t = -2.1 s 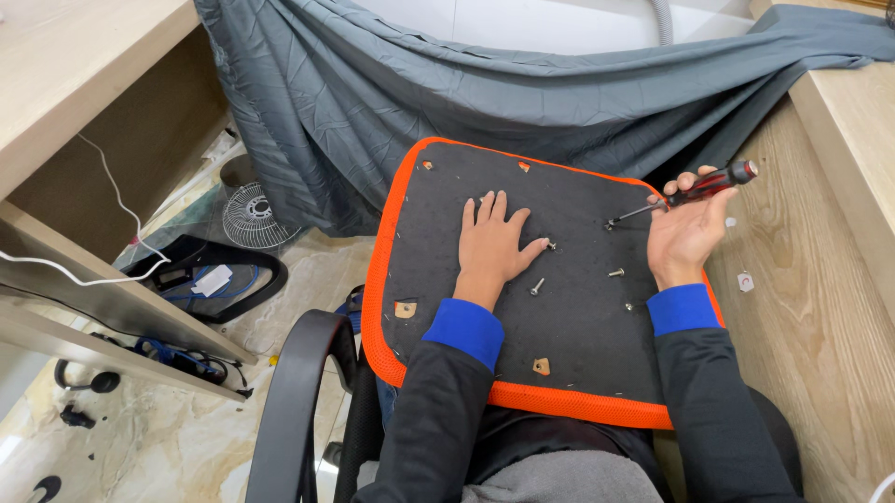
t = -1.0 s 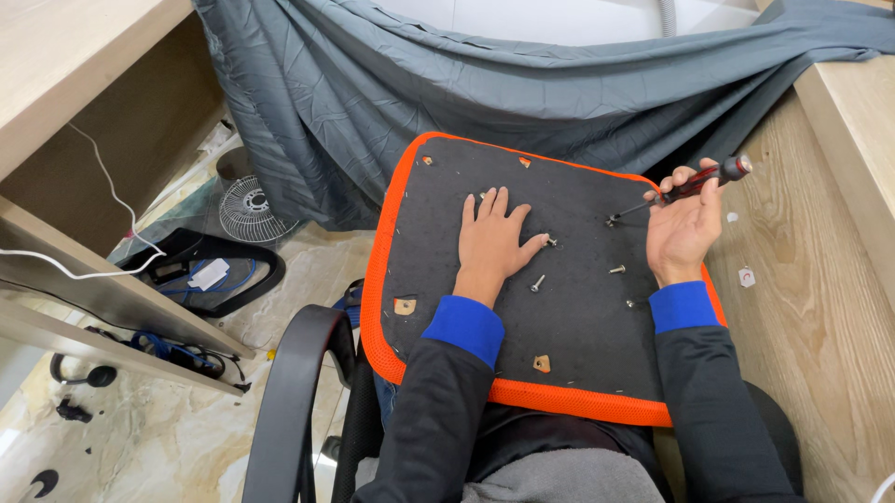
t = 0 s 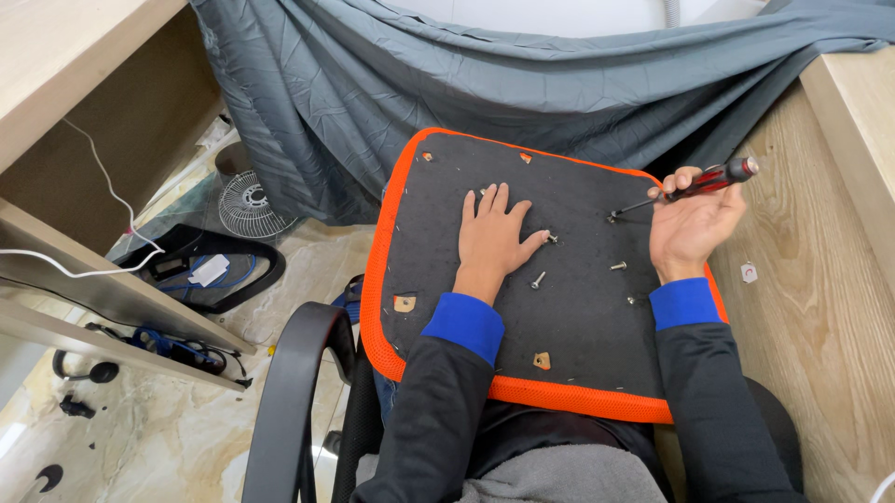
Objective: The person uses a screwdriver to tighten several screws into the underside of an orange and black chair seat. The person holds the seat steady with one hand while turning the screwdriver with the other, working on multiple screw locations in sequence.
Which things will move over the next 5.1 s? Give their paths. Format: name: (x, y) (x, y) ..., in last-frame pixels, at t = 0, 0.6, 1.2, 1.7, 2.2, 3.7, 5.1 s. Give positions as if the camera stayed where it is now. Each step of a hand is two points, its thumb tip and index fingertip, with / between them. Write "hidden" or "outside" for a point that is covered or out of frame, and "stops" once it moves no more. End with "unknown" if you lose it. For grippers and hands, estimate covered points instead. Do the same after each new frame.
right hand: (741, 182)/(702, 176) (742, 183)/(709, 174) (735, 182)/(712, 171) (745, 184)/(709, 175) (751, 188)/(715, 179) (746, 182)/(712, 170) (707, 168)/(719, 157)

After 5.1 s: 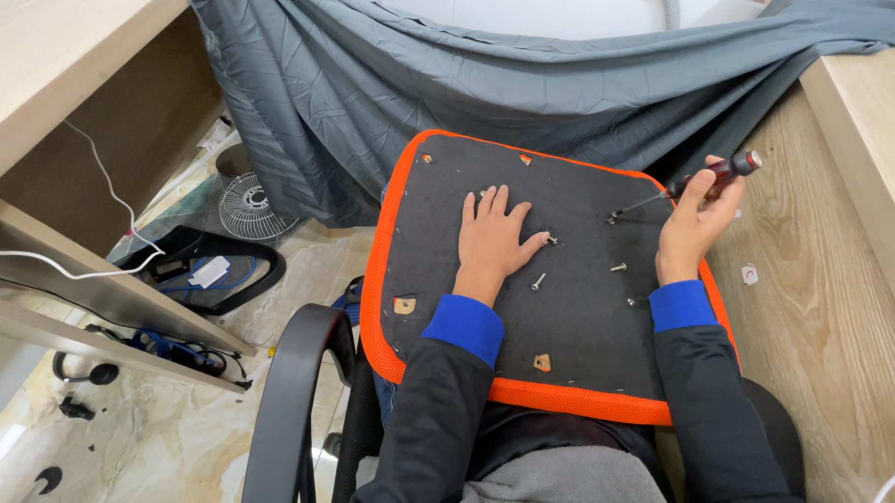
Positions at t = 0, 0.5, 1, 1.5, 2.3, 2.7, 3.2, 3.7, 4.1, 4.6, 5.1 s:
right hand: (706, 170)/(718, 159) (695, 179)/(735, 153) (693, 177)/(716, 150) (679, 175)/(720, 153) (690, 185)/(716, 166) (655, 176)/(681, 164) (695, 177)/(703, 168) (698, 179)/(725, 167) (695, 179)/(730, 158) (684, 178)/(715, 156) (688, 174)/(717, 161)

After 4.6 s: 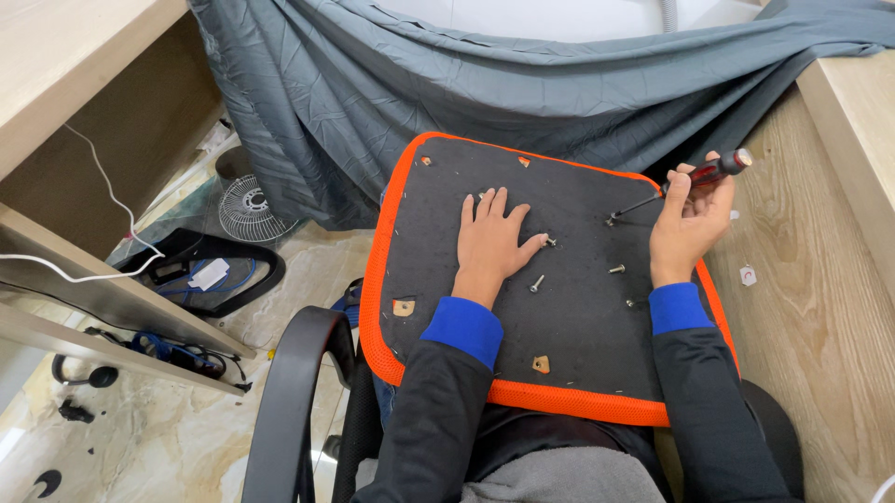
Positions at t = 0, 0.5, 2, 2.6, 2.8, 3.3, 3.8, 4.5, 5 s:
left hand: (544, 236)/(523, 206) (545, 236)/(524, 206) (543, 236)/(522, 205) (543, 236)/(522, 205) (543, 236)/(522, 205) (543, 236)/(522, 205) (543, 236)/(522, 204) (542, 238)/(529, 210) (555, 248)/(556, 240)
right hand: (681, 179)/(711, 157) (685, 175)/(714, 162) (697, 182)/(730, 164) (692, 178)/(716, 164) (668, 176)/(700, 158) (682, 176)/(693, 171) (687, 177)/(687, 177) (670, 180)/(701, 163) (686, 175)/(708, 162)

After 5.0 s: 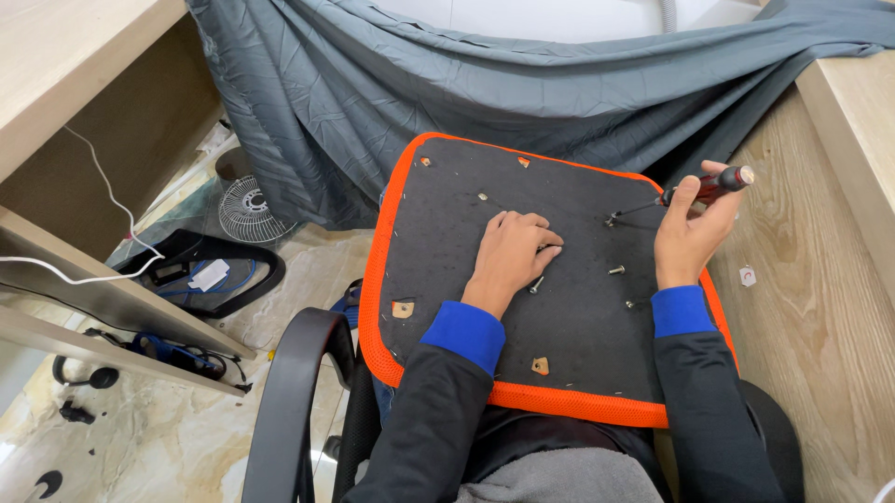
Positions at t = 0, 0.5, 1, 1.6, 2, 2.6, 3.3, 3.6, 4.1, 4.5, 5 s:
red and black screwdriver: (692, 191) (695, 198) (697, 200) (702, 198) (706, 203) (701, 194) (709, 204) (711, 198) (701, 189) stops
left hand: (557, 251)/(558, 243) (555, 248)/(553, 245) (540, 243)/(550, 231) (532, 229)/(534, 220) (536, 229)/(534, 222) (543, 237)/(533, 230) stops
right hand: (688, 178)/(711, 166) (702, 181)/(712, 175) (702, 187)/(722, 174) (705, 188)/(733, 173) (714, 187)/(748, 172) (782, 196)/(720, 181) (795, 205)/(746, 185) (796, 199)/(744, 182) (773, 191)/(718, 178) (772, 185)/(715, 172) (769, 180)/(718, 168)

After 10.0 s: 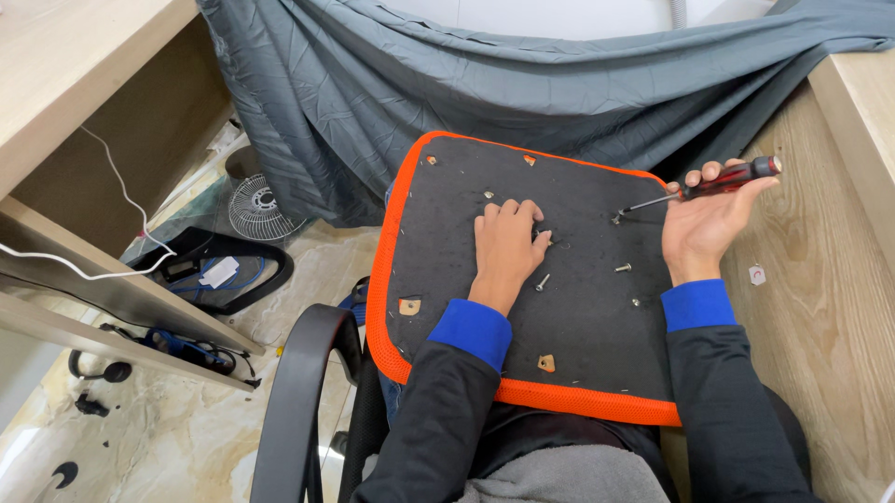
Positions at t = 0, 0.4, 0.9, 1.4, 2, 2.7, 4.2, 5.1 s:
left hand: (546, 234)/(537, 218) (547, 235)/(538, 215) (518, 214)/(522, 188) (502, 210)/(483, 190) (507, 212)/(486, 192) stops
right hand: (783, 182)/(728, 171) (787, 183)/(727, 171) (793, 191)/(732, 179) (782, 185)/(734, 172) (771, 185)/(727, 169) (798, 176)/(752, 161) (773, 169)/(724, 159) (751, 168)/(708, 158)

